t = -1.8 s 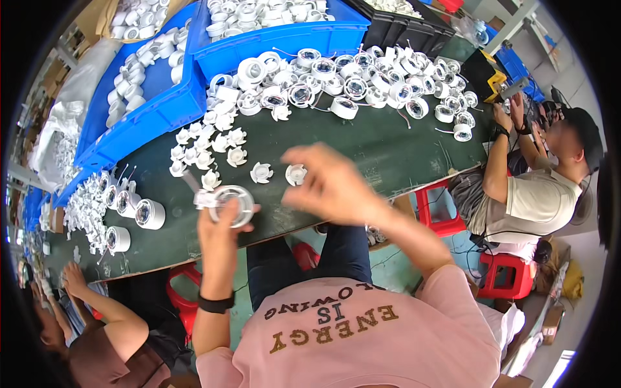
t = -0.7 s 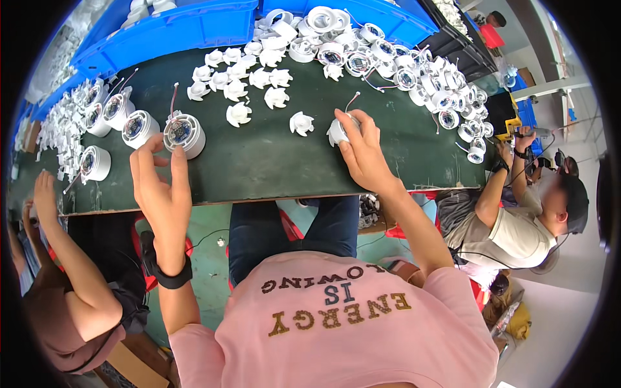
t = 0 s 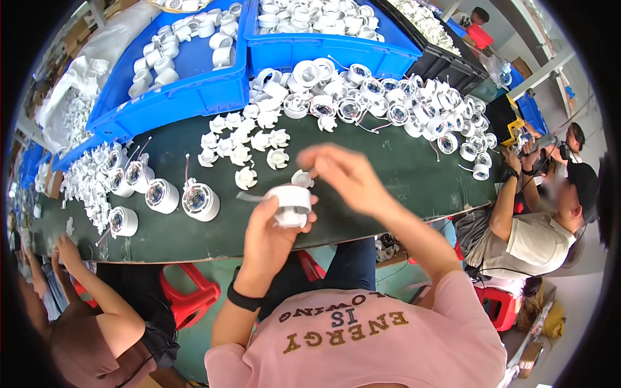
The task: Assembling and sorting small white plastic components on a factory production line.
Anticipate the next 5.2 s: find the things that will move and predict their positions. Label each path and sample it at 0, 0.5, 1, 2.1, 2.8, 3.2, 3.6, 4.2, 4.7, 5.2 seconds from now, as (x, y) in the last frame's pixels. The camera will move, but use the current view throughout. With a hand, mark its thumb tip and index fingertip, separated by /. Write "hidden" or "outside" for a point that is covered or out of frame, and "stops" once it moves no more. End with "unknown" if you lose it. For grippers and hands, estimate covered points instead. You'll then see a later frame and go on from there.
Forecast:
round white LED module with wire: (288, 200) (289, 222) (321, 203) (342, 226) (329, 232) (304, 172) (317, 165) (372, 157) (374, 159) (357, 221)
small white pronged cap: (290, 217) (302, 222) (335, 202) (352, 227) hidden hidden hidden hidden hidden hidden
white plastic ring sleeve: (306, 73) (312, 84) (325, 154) (368, 224) (348, 231) (310, 166) (322, 158) (363, 148) (364, 149) hidden
white cylindrical lamp housing with bracket: hidden hidden hidden hidden hidden hidden hidden hidden (176, 53) (328, 221)
left hand: (271, 197)/(299, 193) (289, 204)/(302, 196) (315, 179)/(329, 173) (336, 203)/(344, 205) (324, 220)/(333, 208) (285, 152)/(312, 153) (303, 155)/(331, 158) (188, 70)/(184, 69) (181, 47)/(180, 51) (307, 185)/(324, 197)
right hand: (321, 159)/(309, 149) (319, 77)/(327, 72) (334, 156)/(332, 135) (354, 248)/(364, 198) (344, 275)/(350, 191) (329, 202)/(335, 157) (327, 183)/(339, 141) (389, 156)/(365, 139) (386, 163)/(369, 145) (357, 260)/(362, 189)

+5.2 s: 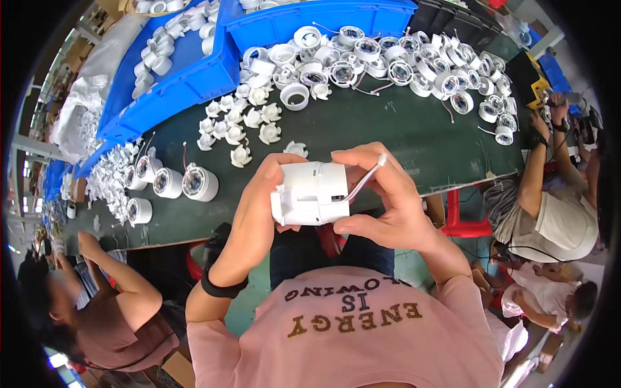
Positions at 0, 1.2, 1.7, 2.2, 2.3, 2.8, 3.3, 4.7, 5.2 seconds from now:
round white LED module with wire: (335, 193) (304, 244) (220, 217) (217, 215) (220, 207) (192, 183) (181, 176) (154, 161) (154, 161)
white cylindrical lamp housing with bracket: (301, 194) (293, 239) (217, 216) (217, 215) (221, 207) (191, 182) (180, 177) (154, 160) (154, 160)
left hand: (271, 158)/(304, 168) (315, 239)/(305, 213) (214, 214)/(219, 209) (117, 201)/(115, 204) (131, 198)/(129, 201) (193, 184)/(192, 192) (178, 174)/(179, 185) (190, 115)/(184, 108) (183, 86)/(177, 82)
right hand: (336, 236)/(336, 156) (322, 253)/(308, 203) (297, 211)/(284, 193) outside unknown

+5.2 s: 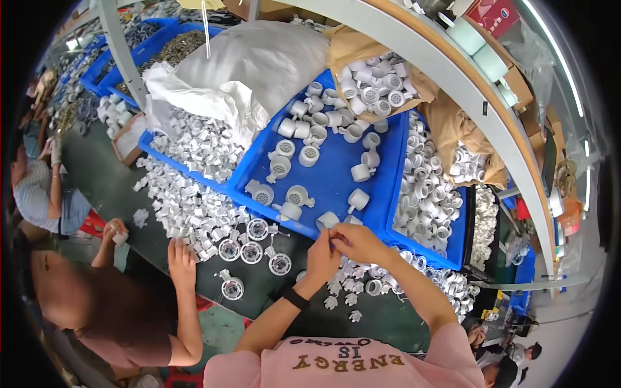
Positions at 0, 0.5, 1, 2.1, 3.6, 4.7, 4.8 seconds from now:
brown sack of lamp housings: (376, 70) (365, 64) (386, 66) (377, 70) (356, 79) (374, 82) (375, 81)
left hand: (339, 245)/(336, 235) (337, 219)/(336, 214) (338, 222)/(332, 221) (338, 232)/(333, 226) stops
right hand: (336, 241)/(336, 235) (386, 85)/(391, 75) (406, 57)/(412, 45) (394, 75)/(399, 67) (379, 110)/(381, 96) (401, 117)/(401, 116) (404, 114)/(403, 114)

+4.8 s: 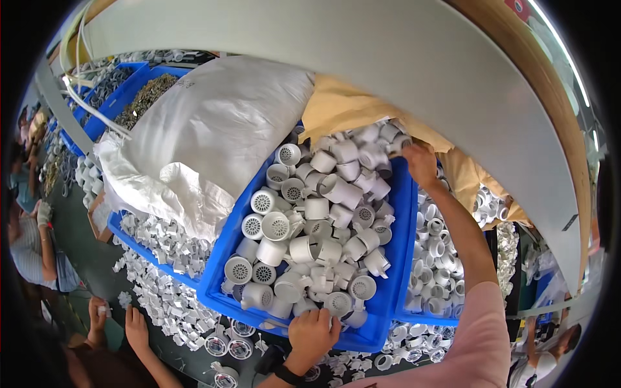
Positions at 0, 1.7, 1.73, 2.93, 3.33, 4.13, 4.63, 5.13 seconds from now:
brown sack of lamp housings: (369, 118) (360, 130) (357, 128) (364, 159) stops
left hand: (333, 318)/(326, 319) (335, 271)/(332, 256) (335, 252)/(332, 232) (349, 179)/(341, 157) (330, 217)/(328, 198) (302, 186)/(298, 165) (350, 202)/(342, 197) (271, 240)/(278, 208)
right hand: (407, 154)/(406, 153) (397, 160)/(403, 156) (394, 150)/(401, 150) (346, 199)/(346, 196) (346, 254)/(349, 240) (379, 126)/(389, 116) (353, 211)/(354, 206) (369, 261)/(373, 235)

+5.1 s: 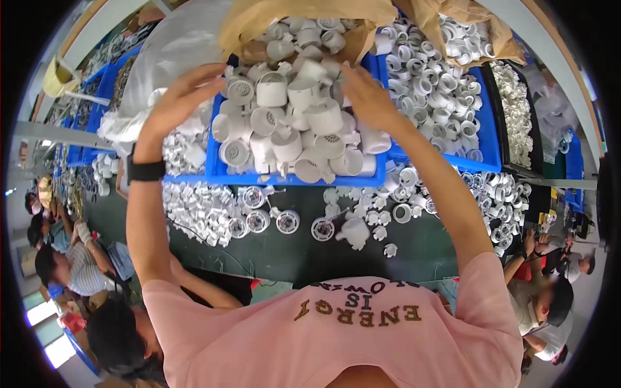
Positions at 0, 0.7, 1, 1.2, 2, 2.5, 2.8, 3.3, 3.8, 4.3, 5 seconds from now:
brown sack of plastic rings: (464, 31) (464, 31) (464, 31) (464, 31) (460, 52) hidden hidden hidden (466, 39) (452, 33) (452, 33)
left hand: (221, 88)/(228, 71) (311, 254)/(313, 251) (358, 272)/(355, 272) (365, 238)/(365, 239) (448, 161)/(448, 148) (439, 158)/(440, 152) (440, 156)/(443, 151) (457, 187)/(456, 181) (295, 147)/(291, 134) (105, 103)/(109, 98) (91, 146)/(96, 137)
right hand: (341, 96)/(338, 74) (399, 272)/(398, 276) (379, 257)/(378, 262) (384, 237)/(380, 240) (471, 31)/(470, 26) (499, 85)/(495, 75) (456, 53)/(451, 44) (497, 78)/(494, 72) (452, 30)/(448, 23) (428, 68)/(437, 66) (439, 88)/(441, 68)

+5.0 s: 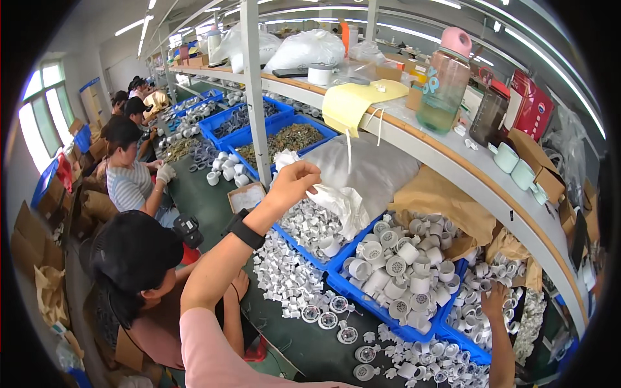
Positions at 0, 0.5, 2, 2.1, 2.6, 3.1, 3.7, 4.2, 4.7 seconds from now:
brown sack of plastic rings: (512, 257) (512, 257) (512, 257) (512, 257) (512, 257) (526, 247) (532, 254) (537, 261) (523, 243)
dark utility knife: hidden hidden (287, 157) (364, 238) (511, 327) (515, 307) (522, 281) (540, 313) (502, 290)
left hand: (318, 176)/(318, 173) (236, 106)/(238, 105) (271, 166)/(277, 158) (339, 233)/(348, 224) (488, 313)/(486, 312) (521, 270)/(514, 269) (526, 273)/(520, 273) (537, 264)/(533, 264) (500, 243)/(500, 245)
right hand: (485, 296)/(493, 283) (465, 317)/(469, 305) (370, 293)/(373, 281) (374, 292)/(382, 272) (509, 329)/(497, 330) (515, 305)/(506, 312) (521, 281)/(515, 284) (544, 308)/(540, 308) (504, 288)/(496, 290)

